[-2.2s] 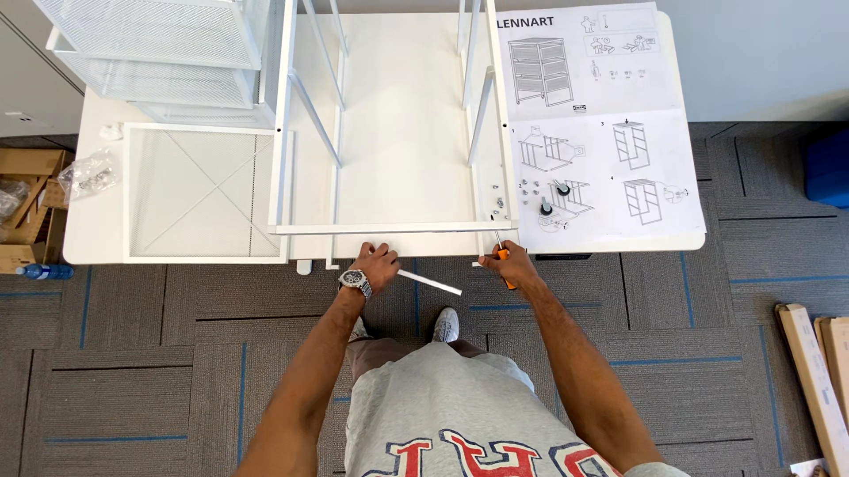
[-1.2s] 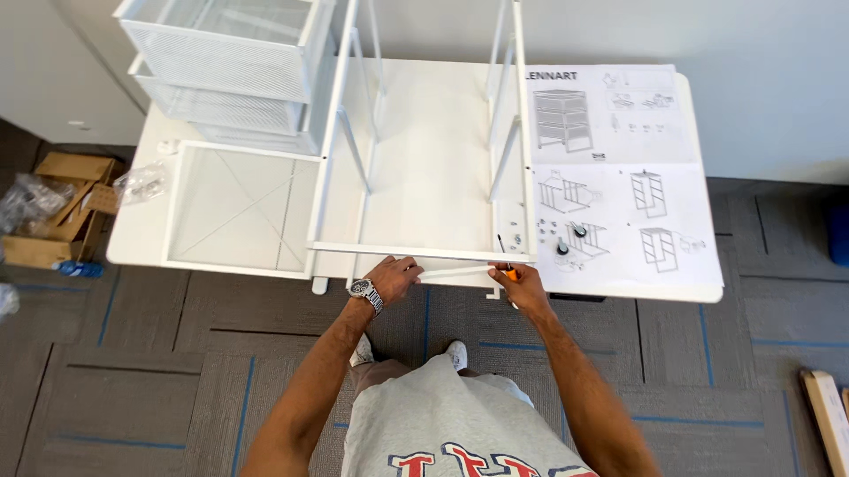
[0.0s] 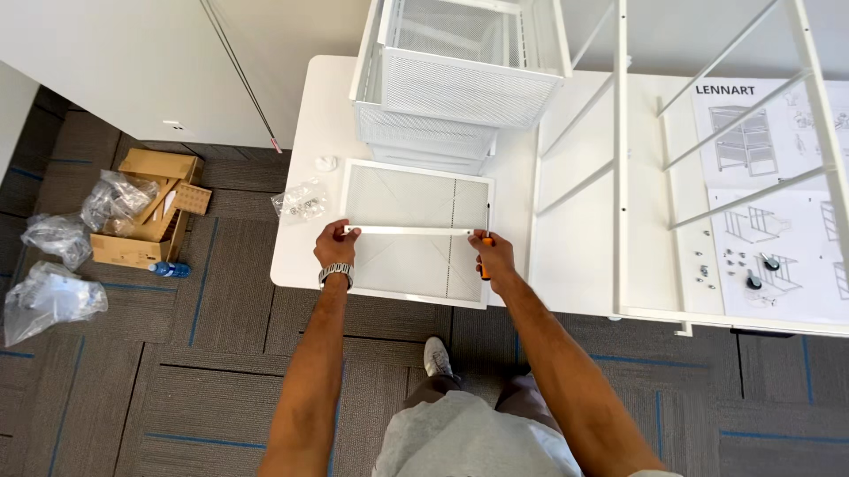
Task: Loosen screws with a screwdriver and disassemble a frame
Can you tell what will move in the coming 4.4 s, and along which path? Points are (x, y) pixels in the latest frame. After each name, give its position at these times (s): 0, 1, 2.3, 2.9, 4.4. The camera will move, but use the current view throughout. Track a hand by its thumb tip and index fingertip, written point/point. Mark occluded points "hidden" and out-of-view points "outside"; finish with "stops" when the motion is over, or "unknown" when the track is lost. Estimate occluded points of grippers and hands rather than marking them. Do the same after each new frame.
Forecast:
orange-handled screwdriver: (486, 253) (493, 250) (795, 269) (779, 240) hidden
white ladder-shaped side frame: (749, 152) (749, 152) (749, 152) (749, 152) (821, 170)
white ladder-shaped side frame: (580, 152) (580, 152) (580, 152) (580, 152) (604, 147)
left hand: (359, 228)/(347, 222) (367, 231)/(362, 211) (677, 296)/(681, 282) (714, 290)/(714, 278) (616, 200)/(613, 190)
right hand: (469, 238)/(473, 237) (486, 239)/(488, 228) (776, 260)/(779, 259) (760, 237)/(763, 233) outside

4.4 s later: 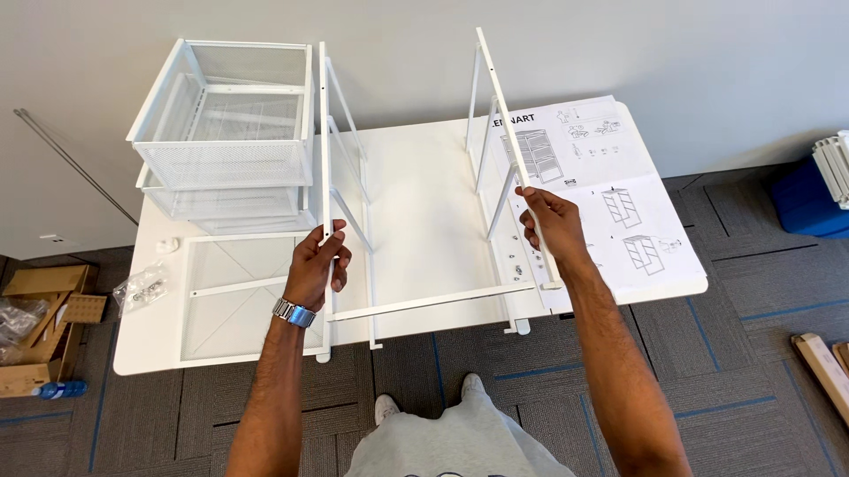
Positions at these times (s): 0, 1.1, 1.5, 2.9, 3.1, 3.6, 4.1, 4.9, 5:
white flat crossbar with label: (431, 301) (431, 301) (431, 301) (431, 301) (431, 301) (460, 286) (487, 274) (443, 301) (443, 303)
white ladder-shaped side frame: (501, 179) (500, 189) (445, 202) (430, 211) stops
right hand: (529, 191)/(517, 192) (571, 195)/(556, 200) (523, 223)/(508, 228) (522, 226)/(503, 230) (455, 295)/(457, 271) (492, 292)/(486, 283) (487, 294)/(494, 288) (454, 302)/(449, 296) (455, 304)/(450, 298)

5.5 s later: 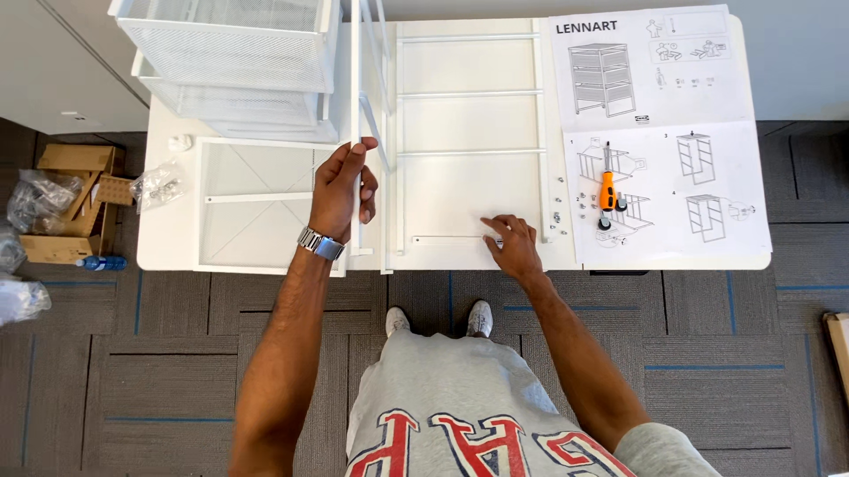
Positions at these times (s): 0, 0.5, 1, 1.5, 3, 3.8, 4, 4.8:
white ladder-shaped side frame: (371, 113) (361, 108) (409, 92) (475, 88) (478, 123) stops
left hand: (356, 145)/(375, 145) (343, 135)/(359, 155) (333, 136)/(359, 162) (381, 154)/(376, 149) (413, 182)/(400, 172) (411, 206)/(397, 190) (409, 210)/(398, 194) (402, 220)/(393, 206)
right hand: (486, 237)/(482, 220) (483, 241)/(475, 229) (461, 213)/(436, 214) (546, 212)/(539, 202) (546, 203)/(561, 188) (565, 202)/(575, 192) (620, 201)/(630, 192) (619, 197)/(625, 185)

